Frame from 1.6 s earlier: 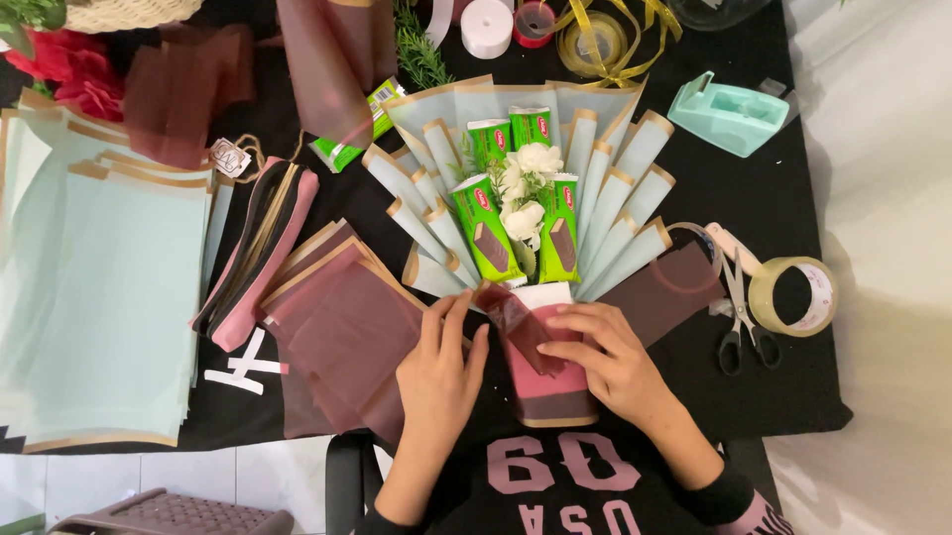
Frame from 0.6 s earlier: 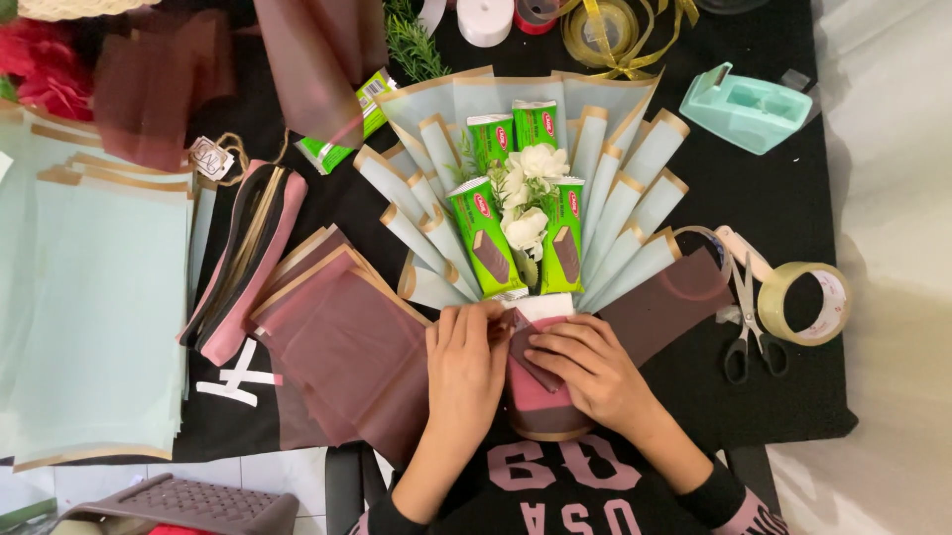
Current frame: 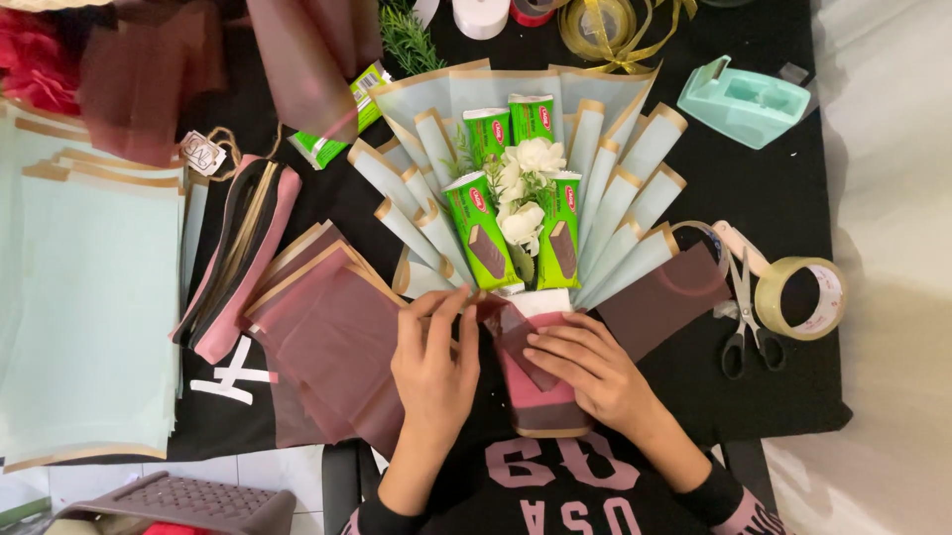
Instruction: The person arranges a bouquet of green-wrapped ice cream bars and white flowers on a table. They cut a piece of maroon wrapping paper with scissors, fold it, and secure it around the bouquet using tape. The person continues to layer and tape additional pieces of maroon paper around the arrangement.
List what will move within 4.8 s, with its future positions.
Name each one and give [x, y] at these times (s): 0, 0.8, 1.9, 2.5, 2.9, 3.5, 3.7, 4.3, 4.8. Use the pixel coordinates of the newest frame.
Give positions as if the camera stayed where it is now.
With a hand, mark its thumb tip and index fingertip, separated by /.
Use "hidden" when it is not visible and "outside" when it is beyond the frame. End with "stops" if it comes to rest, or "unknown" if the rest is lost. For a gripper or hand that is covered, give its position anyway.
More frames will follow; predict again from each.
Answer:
large gold-bordered maroon paper sheet: [330, 339] [330, 339] [359, 354] [203, 418] [157, 436] [178, 458] [333, 380] [337, 381] [355, 376]
bunch of maroon wrapping sheets: [324, 330] [324, 330] [324, 330] [324, 330] [324, 330] [326, 369] [304, 340] [320, 379] [341, 373]
left hand: [466, 308]/[464, 290] [458, 368]/[465, 355] [372, 375]/[331, 336] [162, 493]/[198, 487] [104, 512]/[134, 443] [196, 509]/[180, 492] [338, 441]/[327, 381] [343, 418]/[251, 388] [356, 380]/[313, 269]
right hand: [569, 376]/[523, 352] [661, 344]/[642, 328] [465, 452]/[457, 430] [432, 467]/[410, 431] [393, 398]/[364, 381] [421, 423]/[400, 419] [431, 409]/[402, 385] [405, 399]/[405, 333] [405, 392]/[403, 339]

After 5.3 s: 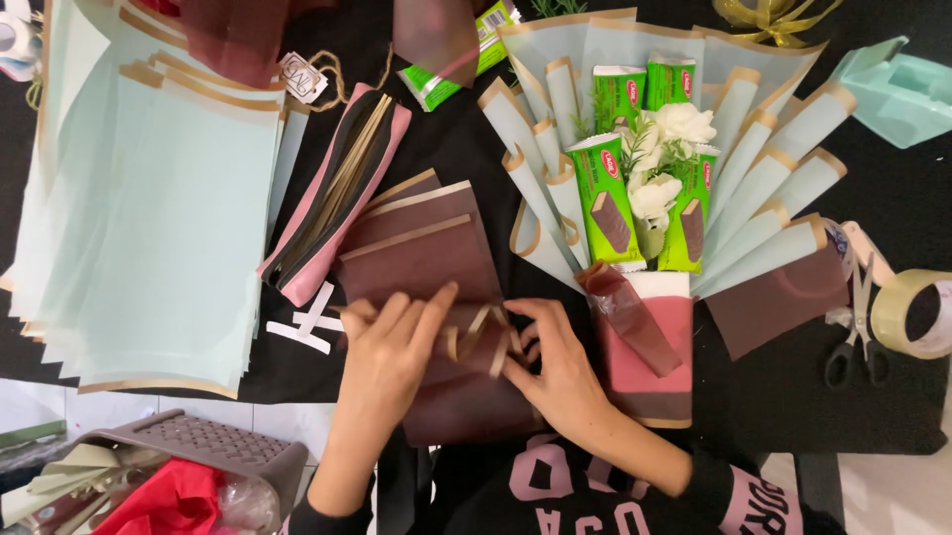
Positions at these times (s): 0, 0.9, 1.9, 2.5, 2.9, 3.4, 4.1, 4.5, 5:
small gold-edged maroon paper sheet: hidden [430, 313] [402, 290] [294, 353] [498, 138] [551, 183] [540, 191] stops
large gold-bordered maroon paper sheet: hidden hidden hidden hidden hidden hidden hidden [335, 290] [349, 343]
bunch of maroon wrapping sheets: [464, 364] [490, 478] [596, 393] [572, 343] [617, 479] [736, 387] [514, 360] [633, 472] [457, 388]
left hand: [433, 314]/[443, 292] [414, 287]/[397, 220] [441, 413]/[429, 406] [264, 387]/[233, 407] [494, 164]/[496, 114] [540, 186]/[519, 107] [473, 387]/[454, 362] [276, 320]/[265, 314] [289, 347]/[248, 368]
right hand: [500, 362]/[504, 311] [576, 508]/[570, 509] [548, 377]/[524, 371] [508, 413]/[498, 367] [561, 398]/[552, 405] [579, 310]/[580, 326] [627, 365]/[641, 357] [680, 432]/[658, 408] [503, 352]/[504, 288]

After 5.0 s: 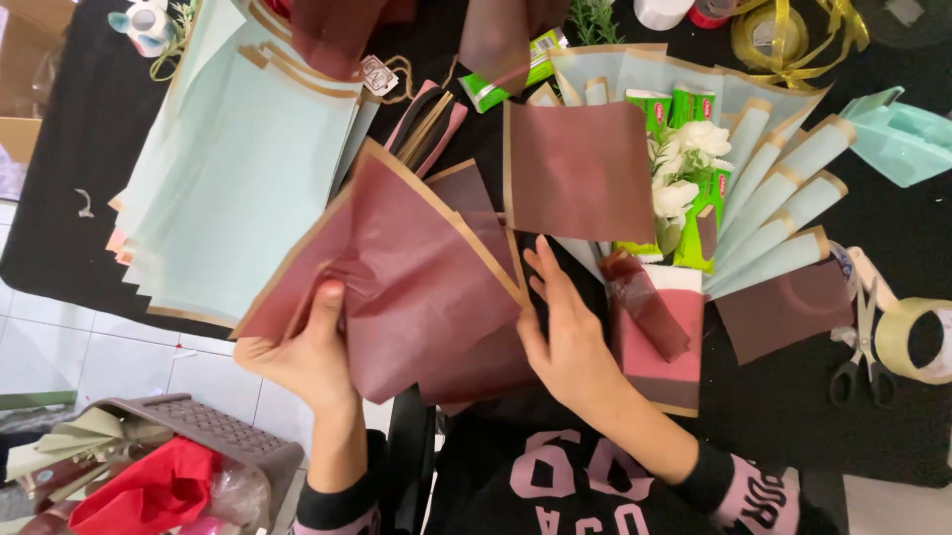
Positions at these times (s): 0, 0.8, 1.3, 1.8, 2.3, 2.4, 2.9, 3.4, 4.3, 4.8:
small gold-edged maroon paper sheet: hidden [457, 289] [469, 296] [198, 344] [497, 336] [546, 343] [679, 313] [741, 346] [709, 296] [736, 307]
large gold-bordered maroon paper sheet: [402, 275] [662, 294] [824, 294] [480, 316] [525, 313] stops
left hand: [350, 272]/[312, 287] [436, 278]/[433, 291] [418, 274]/[420, 291] [216, 344]/[229, 335] [426, 326]/[415, 319] [490, 327]/[480, 317] [635, 310]/[639, 288] [739, 367]/[723, 290] [726, 338]/[698, 322] [719, 312]/[709, 291]
right hand: [533, 303]/[541, 242] [729, 337]/[728, 290] [871, 325]/[879, 274] [568, 331]/[549, 304] [604, 348]/[560, 300] [640, 371]/[578, 317] [713, 337]/[740, 316] [726, 364]/[731, 332] [705, 343]/[767, 265] [755, 317]/[758, 281]

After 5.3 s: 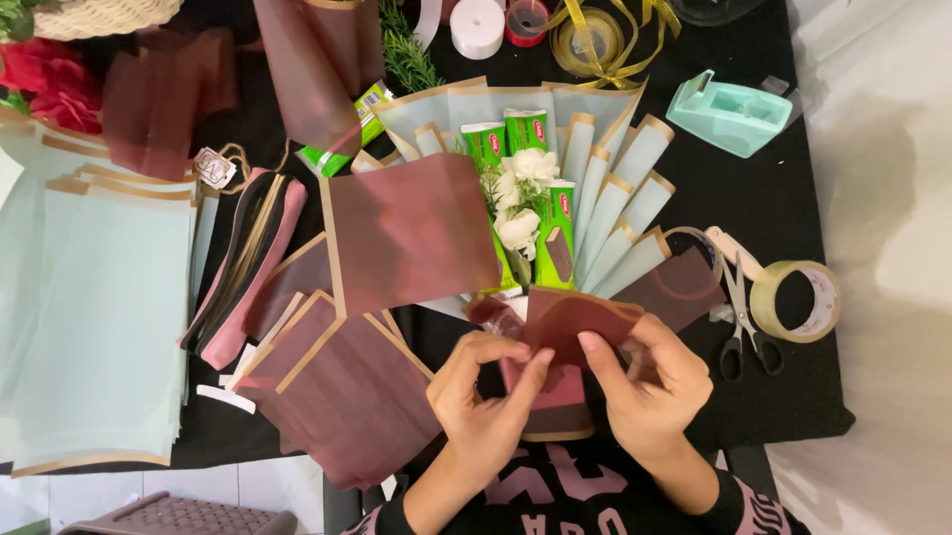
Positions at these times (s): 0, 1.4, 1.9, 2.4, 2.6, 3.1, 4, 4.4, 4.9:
small gold-edged maroon paper sheet: [573, 327] [556, 340] [576, 344] [604, 360] [611, 380] [612, 416] [607, 407] [606, 394] [489, 358]
left hand: [544, 349]/[524, 356] [524, 354]/[507, 328] [546, 339]/[546, 337] [585, 378]/[573, 360] [569, 365]/[570, 363] [565, 379]/[583, 391] [565, 367]/[578, 373] [565, 370]/[569, 368] [506, 368]/[480, 357]
right hand: [588, 333]/[601, 320] [578, 348]/[585, 325] [578, 353]/[578, 323] [610, 361]/[608, 346] [627, 405]/[615, 362] [630, 449]/[615, 392] [608, 368]/[625, 359] [598, 401]/[627, 352] [796, 105]/[792, 113]

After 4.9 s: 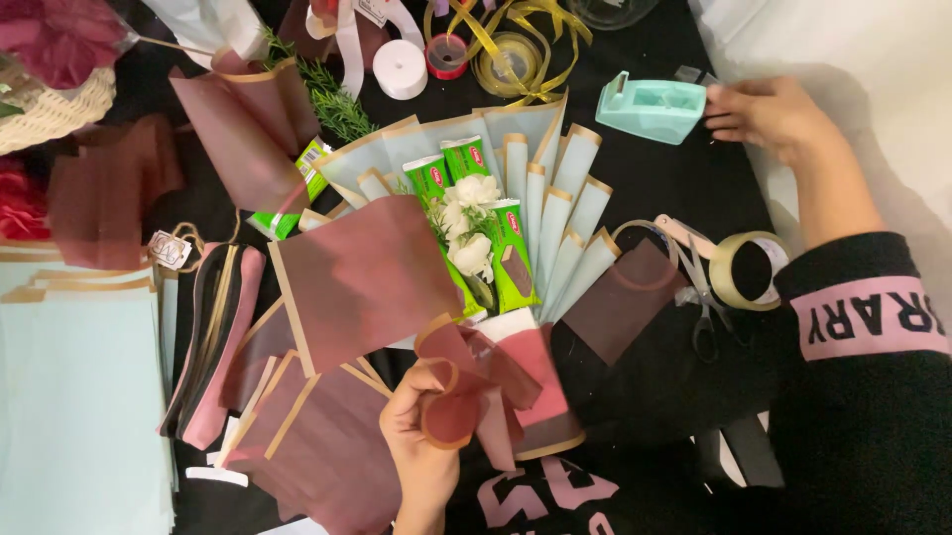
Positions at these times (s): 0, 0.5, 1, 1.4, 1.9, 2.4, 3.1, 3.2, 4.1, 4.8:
small gold-edged maroon paper sheet: [461, 389] [465, 350] [471, 337] [478, 331] [484, 326] [493, 332] [489, 335] stops
piece of clear tape: hidden hidden [680, 156] [682, 158] [658, 236] [500, 353] [518, 344] [516, 348] [492, 365] [500, 363]
left hand: [479, 395]/[451, 391] [458, 371]/[424, 383] [466, 358]/[470, 365] [473, 356]/[474, 350] [480, 343]/[481, 334] [496, 347]/[495, 341] [496, 346]/[492, 345] [492, 348]/[489, 348] [494, 361]/[485, 348] [492, 376]/[496, 357]
right hand: [713, 88]/[713, 96] [715, 109]/[720, 109] [694, 165]/[690, 166] [696, 169]/[691, 173] [664, 272]/[698, 247] [512, 367]/[527, 339] [531, 347]/[564, 328] [530, 358]/[563, 345] [498, 372]/[519, 366] [512, 372]/[527, 365]

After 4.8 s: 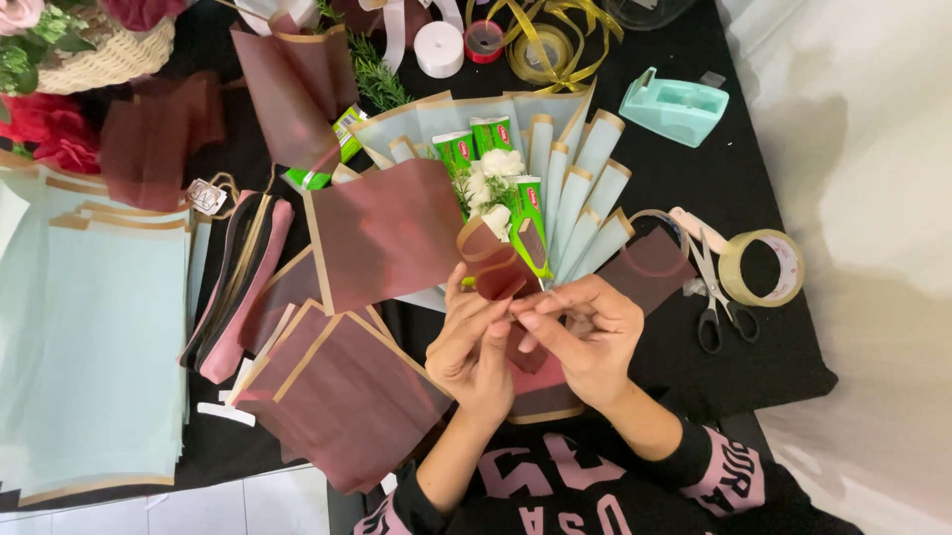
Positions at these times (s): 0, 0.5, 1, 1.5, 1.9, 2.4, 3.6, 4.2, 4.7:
small gold-edged maroon paper sheet: [498, 279] [498, 275] [504, 298] [544, 343] [556, 342] [599, 330] [556, 295] stops
left hand: [504, 317]/[509, 301] [549, 361]/[501, 294] [535, 319]/[519, 324] [527, 337]/[493, 335] [539, 333]/[539, 350] [582, 350]/[576, 345] [544, 298]/[540, 278] stops
right hand: [522, 318]/[538, 312] [527, 325]/[543, 309] [534, 307]/[543, 294] [543, 309]/[551, 309] [554, 328]/[558, 305] [597, 348]/[635, 270] [563, 299]/[590, 268] [569, 307]/[590, 288] [565, 308]/[587, 292]

